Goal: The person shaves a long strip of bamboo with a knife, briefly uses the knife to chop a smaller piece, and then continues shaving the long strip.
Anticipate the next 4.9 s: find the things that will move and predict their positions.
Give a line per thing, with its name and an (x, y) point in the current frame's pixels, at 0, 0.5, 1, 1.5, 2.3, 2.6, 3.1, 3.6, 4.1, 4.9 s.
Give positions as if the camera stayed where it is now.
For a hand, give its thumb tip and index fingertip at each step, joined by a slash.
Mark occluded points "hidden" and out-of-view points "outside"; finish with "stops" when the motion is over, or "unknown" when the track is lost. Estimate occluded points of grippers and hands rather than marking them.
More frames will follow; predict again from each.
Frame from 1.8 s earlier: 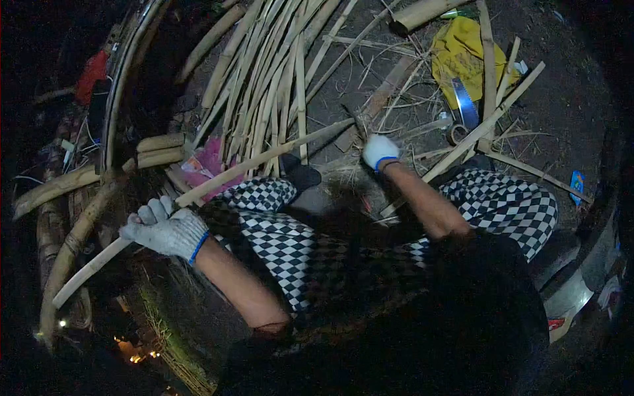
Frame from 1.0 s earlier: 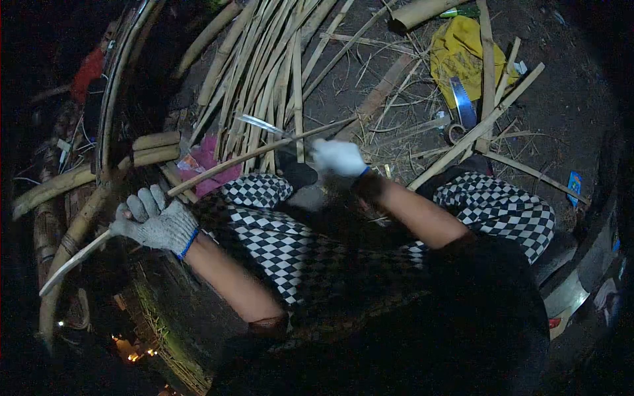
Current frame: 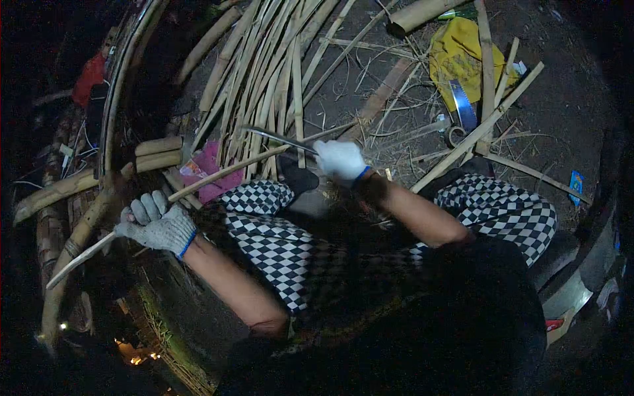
long bamboo strip: (205, 181) (199, 180) (198, 176) (199, 175) (195, 179) (189, 184) (188, 194) (172, 187) (179, 184) (182, 193)
large knife with dark handle: (292, 143) (353, 129) (365, 132) (337, 137) (369, 139) (302, 135) (271, 152) (327, 133) (246, 149) (313, 144)
left hand: (113, 230)/(134, 220) (107, 228)/(129, 217) (102, 224)/(124, 214) (101, 230)/(126, 217) (100, 240)/(128, 217) (104, 245)/(133, 219) (109, 258)/(144, 230) (95, 239)/(119, 207) (93, 241)/(123, 218) (98, 250)/(125, 233)
right hand: (325, 154)/(329, 151) (364, 147)/(365, 145) (376, 154)/(379, 154) (350, 155)/(353, 154) (376, 155)/(378, 157) (318, 157)/(323, 157) (298, 169)/(308, 167) (341, 152)/(347, 153) (289, 170)/(298, 170) (329, 163)/(335, 165)

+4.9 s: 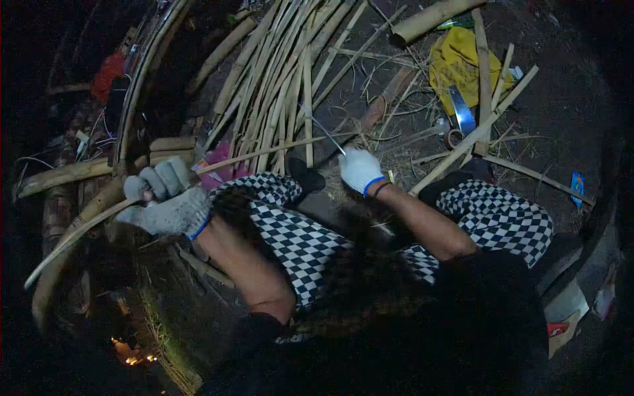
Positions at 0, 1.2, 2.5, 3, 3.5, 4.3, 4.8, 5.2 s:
long bamboo strip: (206, 169) (213, 144) (222, 169) (224, 168) (221, 175) (188, 177) (231, 77) (81, 130)
large knife with dark handle: (330, 138) (348, 138) (376, 132) (313, 126) (376, 137) (383, 133) (386, 163) (386, 163)
left hand: (111, 220)/(143, 204) (105, 196)/(136, 173) (109, 227)/(141, 205) (118, 228)/(146, 202) (119, 237)/(148, 207) (106, 316)/(113, 309) (171, 178)/(176, 158) (151, 134)/(159, 113)
right hand: (343, 157)/(349, 160) (350, 150)/(353, 153) (384, 149)/(388, 150) (338, 147)/(343, 147) (376, 152)/(377, 153) (391, 151)/(396, 151) outside unknown

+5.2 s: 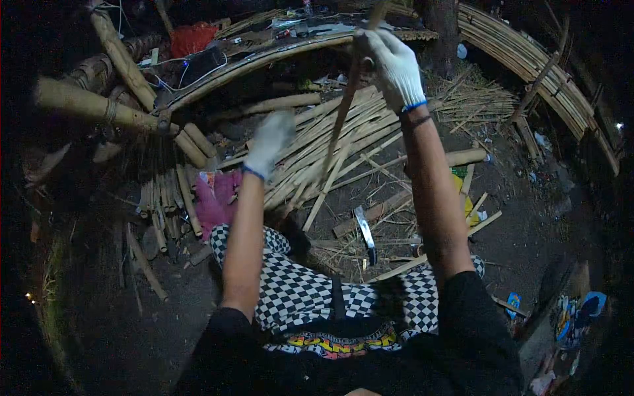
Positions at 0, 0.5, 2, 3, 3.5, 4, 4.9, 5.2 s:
long bamboo strip: (348, 97) hidden (267, 163) (273, 178) (279, 178) (273, 177) (299, 163) (299, 166)
large knife with dark handle: (366, 235) (366, 235) (390, 195) (272, 188) (259, 192) (264, 187) (254, 180) (273, 177)

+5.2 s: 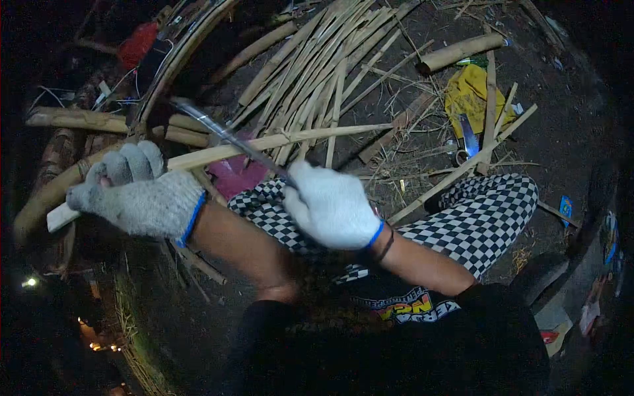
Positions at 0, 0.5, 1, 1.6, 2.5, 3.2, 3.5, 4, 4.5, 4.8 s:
long bamboo strip: (248, 146) (248, 141) (251, 139) (249, 144) (252, 140) (256, 127) (260, 131) stops
large knife with dark handle: (248, 148) (285, 129) (244, 147) (257, 143) (293, 129) (308, 121) (310, 124) (313, 125) (321, 125) (283, 138)
left hand: (83, 168)/(106, 176) (81, 165)/(105, 166) (83, 158)/(107, 165) (87, 162)/(109, 165) (83, 179)/(118, 157) (120, 154)/(160, 146) (115, 170)/(160, 153) (114, 175)/(160, 156) stops
right hand: (298, 186)/(308, 180) (318, 166)/(328, 162) (299, 178)/(310, 172) (300, 178)/(311, 170) (335, 161)/(344, 154) (329, 155)/(339, 151) (341, 156)/(351, 150) (340, 154)/(349, 151) (342, 152)/(349, 151) (334, 161)/(340, 156)

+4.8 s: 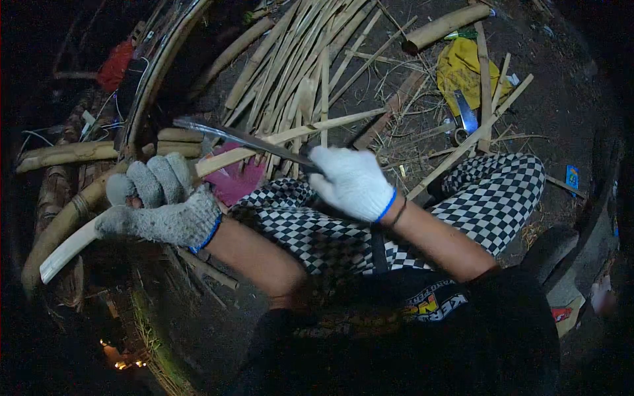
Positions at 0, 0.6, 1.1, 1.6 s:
large knife with dark handle: (266, 147) (313, 122) (324, 122) (326, 118)
right hand: (324, 163)/(330, 156) (343, 146)/(350, 142) (348, 146)/(354, 143) (353, 144)/(360, 140)

